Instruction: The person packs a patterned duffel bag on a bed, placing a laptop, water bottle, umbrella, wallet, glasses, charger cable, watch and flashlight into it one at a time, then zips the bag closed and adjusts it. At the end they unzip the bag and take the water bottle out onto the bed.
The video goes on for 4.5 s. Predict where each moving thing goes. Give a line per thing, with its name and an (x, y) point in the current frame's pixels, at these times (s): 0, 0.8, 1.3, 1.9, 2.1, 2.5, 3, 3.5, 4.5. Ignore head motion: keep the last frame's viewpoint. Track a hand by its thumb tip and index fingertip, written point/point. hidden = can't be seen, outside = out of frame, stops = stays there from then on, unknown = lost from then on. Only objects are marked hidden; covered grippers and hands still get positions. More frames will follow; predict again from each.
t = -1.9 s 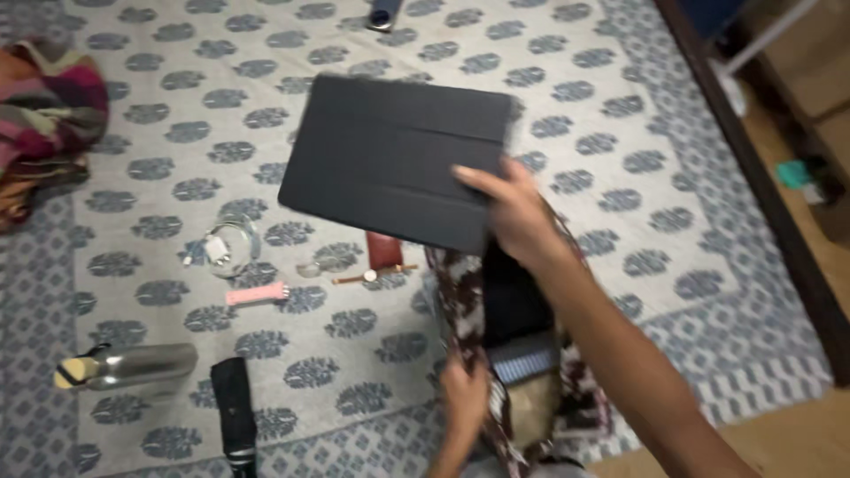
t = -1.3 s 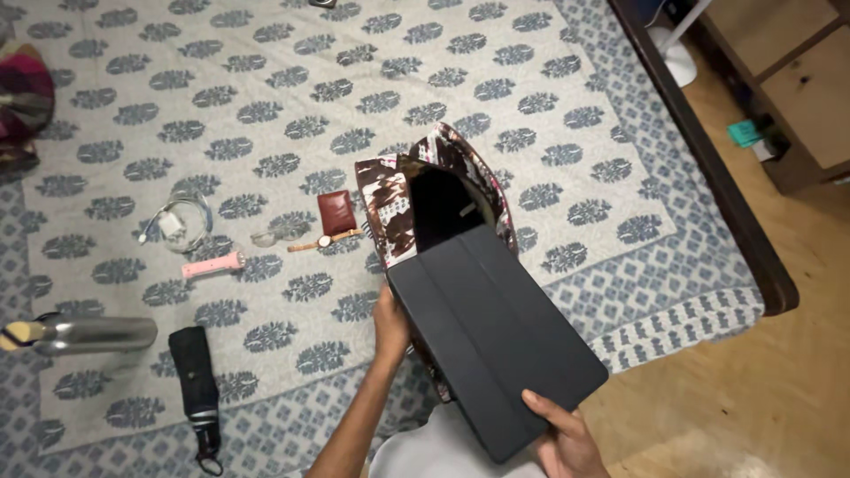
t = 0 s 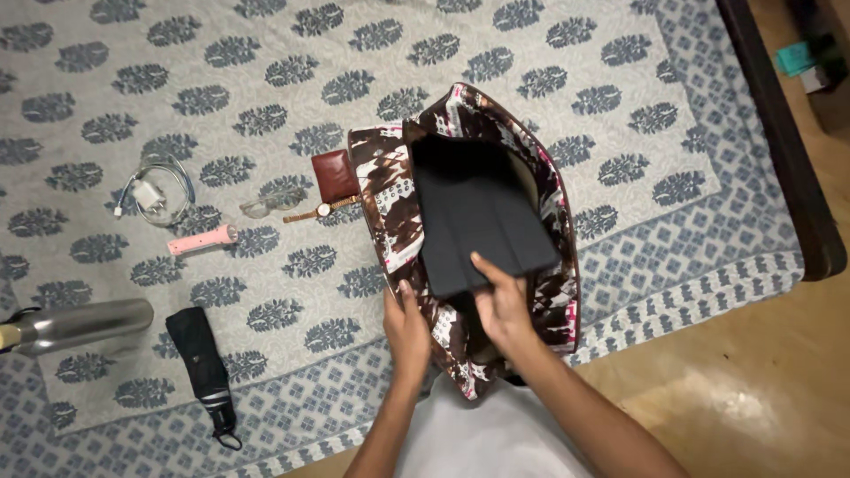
black tablet in folio case: (485, 219) (476, 204) (485, 203) (492, 203) (484, 195) (415, 277) stops
brown patterned duffel bag: (467, 239) (471, 232) (471, 237) (487, 248) (477, 244) (469, 230) (463, 228) (470, 235) (479, 293)
left hand: (405, 283)/(408, 275) (416, 286)/(414, 276) (385, 280)/(422, 262) (413, 307)/(442, 298) (404, 284)/(418, 270) (384, 290)/(386, 261) (372, 122)/(301, 85) (361, 131)/(356, 128) (368, 406)/(366, 403)
right hand: (478, 260)/(484, 240) (471, 229)/(500, 236) (438, 204)/(462, 163) (440, 224)/(446, 184) (444, 213)/(441, 185) (529, 276)/(577, 221) (544, 329)/(552, 305) (585, 328)/(584, 316) (583, 191)/(586, 145)

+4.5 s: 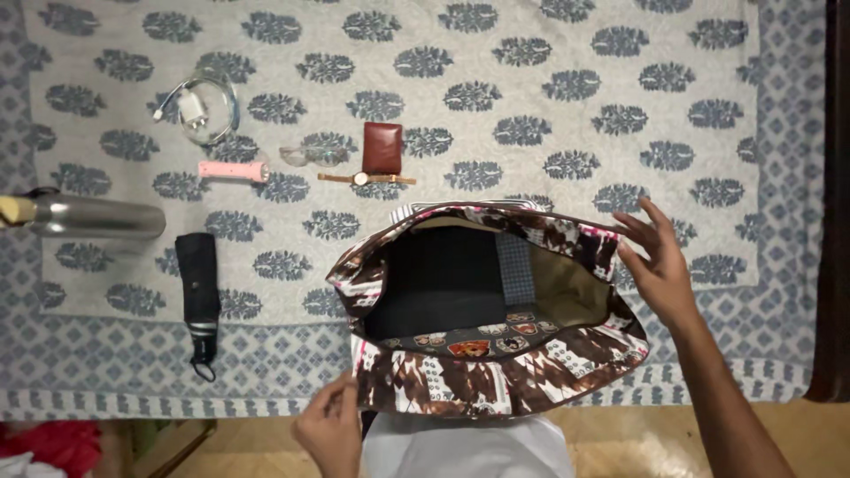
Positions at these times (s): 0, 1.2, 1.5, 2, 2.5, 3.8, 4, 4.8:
brown patterned duffel bag: (489, 312) (499, 304) (479, 333) (487, 338) (541, 296) (479, 303) (483, 305) (455, 291)
steel water bottle with yellow cap: (86, 218) (86, 218) (86, 218) (86, 218) (86, 218) (69, 260) (183, 341) (541, 270)
left hand: (350, 380)/(349, 377) (404, 276)/(383, 240) (555, 281)/(570, 287) (581, 248)/(599, 242) (168, 271)/(161, 267) (51, 295)/(9, 263) (172, 383)/(124, 318) (535, 275)/(553, 242)
right hand: (622, 249)/(641, 206) (552, 310)/(546, 269) (506, 243)/(513, 223) (507, 224)/(528, 214) (557, 292)/(548, 257) (600, 393)/(623, 368) (625, 398)/(652, 372) (643, 408)/(663, 385)

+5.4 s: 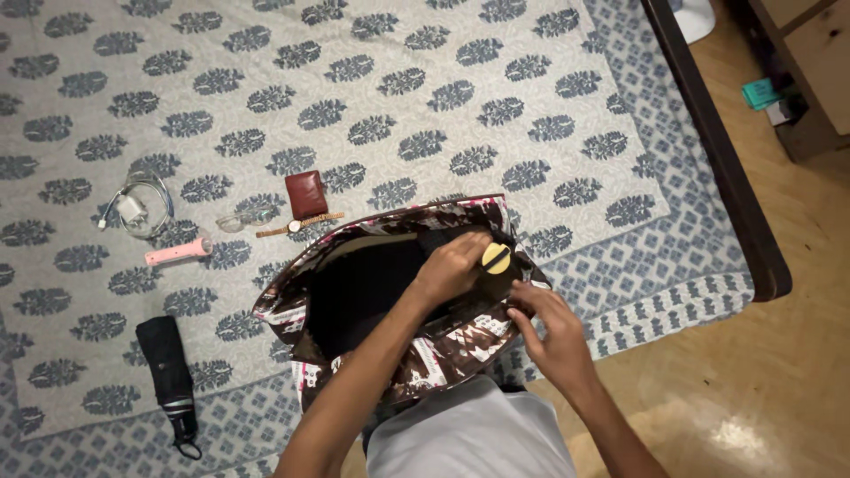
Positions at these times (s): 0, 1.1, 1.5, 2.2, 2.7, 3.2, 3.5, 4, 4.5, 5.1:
steel water bottle with yellow cap: (489, 260) (521, 285) (484, 254) (496, 254) (489, 258) stops
black folded umbrella: (167, 374) (167, 374) (167, 374) (167, 374) (167, 374) (154, 367) (149, 376) (376, 328) (477, 295) (460, 263)
left hand: (476, 266)/(489, 239) (496, 287)/(522, 265) (474, 268)/(483, 233) (497, 280)/(490, 235) (185, 350)/(190, 350) (220, 379)/(179, 396) (197, 408)/(182, 421) (391, 431)/(380, 386) (438, 366)/(428, 318) (474, 401)/(471, 350)
right hand: (513, 312)/(515, 293) (553, 311)/(547, 301) (551, 306)/(545, 299) (549, 301)/(526, 277) (597, 280)/(593, 260) (607, 344)/(626, 320) (629, 388)/(652, 369) (369, 421)/(404, 335) (487, 312)/(494, 292) (451, 279)/(465, 272)

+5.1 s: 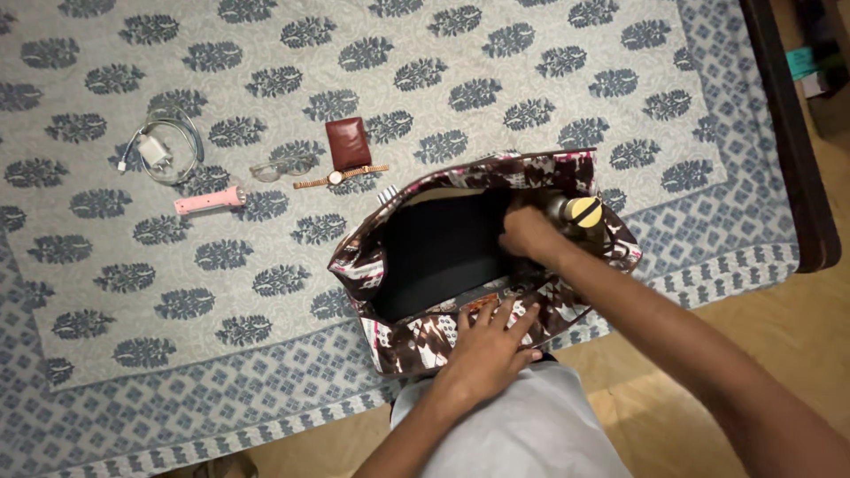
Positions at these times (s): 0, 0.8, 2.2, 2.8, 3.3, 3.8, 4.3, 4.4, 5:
steel water bottle with yellow cap: (572, 212) (572, 212) (572, 212) (572, 212) (572, 212) (565, 240) hidden hidden hidden
black folded umbrella: (521, 219) (512, 241) (509, 228) (526, 244) stops
left hand: (538, 357)/(532, 307) (522, 362)/(523, 298) (531, 321)/(513, 285) (462, 317)/(457, 302) (466, 310)/(464, 305) (546, 286)/(548, 242) (565, 268)/(586, 237) (566, 266)/(589, 235) (562, 266)/(578, 239)
right hand: (501, 237)/(514, 230) (523, 265)/(529, 212) (521, 271)/(511, 216) (600, 201)/(595, 185) (619, 192)/(622, 188) (624, 201)/(627, 203) (615, 201)/(617, 205) (611, 200)/(609, 197) (609, 213)/(606, 213)

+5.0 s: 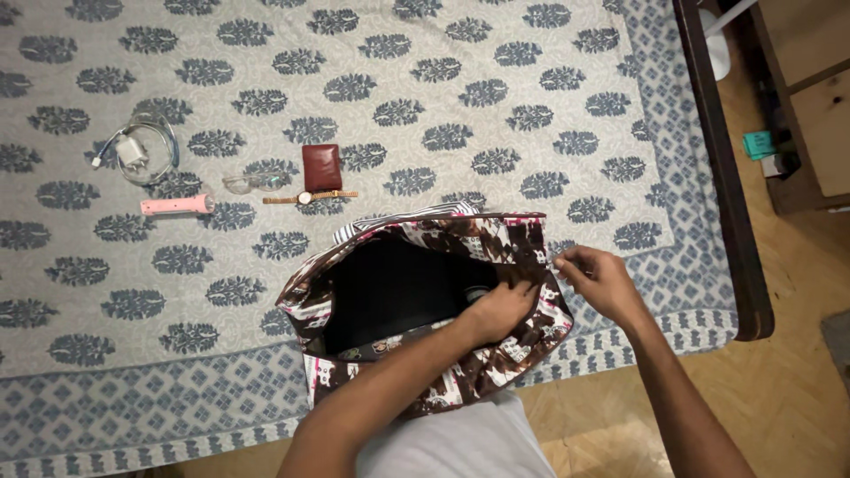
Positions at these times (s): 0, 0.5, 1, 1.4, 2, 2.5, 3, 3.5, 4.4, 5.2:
left hand: (514, 310)/(532, 286) (523, 295)/(534, 285) (437, 275)/(439, 265) (494, 256)/(501, 245) (462, 233)/(493, 224) (477, 242)/(496, 233) (553, 276)/(555, 266) (527, 270)/(520, 270) (465, 326)/(466, 313) (373, 335)/(369, 335)
right hand: (558, 264)/(556, 264) (559, 260)/(557, 256) (563, 259)/(560, 253) (563, 256)/(562, 249) (536, 285)/(538, 261) (559, 268)/(560, 259) (580, 256)/(572, 248) (535, 266)/(532, 265) (551, 254)/(550, 250) (422, 324)/(411, 307)

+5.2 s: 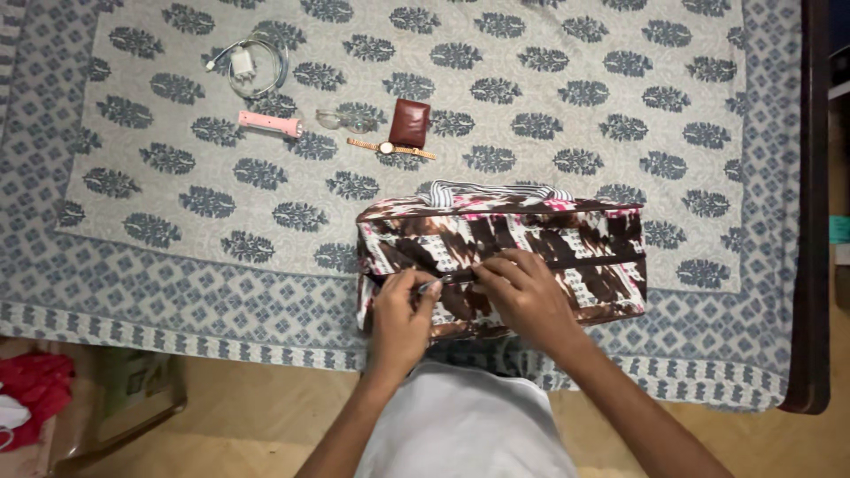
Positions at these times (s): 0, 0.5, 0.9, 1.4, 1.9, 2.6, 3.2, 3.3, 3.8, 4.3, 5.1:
brown patterned duffel bag: (502, 266) (500, 265) (501, 264) (504, 263) (504, 267) (489, 290) (485, 299) (490, 278) (528, 159) (531, 188) (531, 180)
left hand: (435, 285)/(429, 284) (445, 284)/(438, 286) (365, 280)/(359, 284) (333, 263)/(343, 258) (377, 267)/(368, 262) (370, 295)/(359, 324) (349, 303)/(334, 336) (354, 256)/(339, 294) (431, 87)/(403, 121) (350, 138)/(342, 130) (435, 266)/(437, 273)
right hand: (482, 290)/(478, 268) (475, 288)/(461, 270) (483, 284)/(470, 265) (555, 236)/(564, 209) (629, 247)/(626, 249) (614, 275)/(613, 284) (629, 293)/(628, 294) (637, 271)/(635, 275) (665, 144)/(665, 156) (715, 228)/(696, 233) (586, 308)/(581, 290)

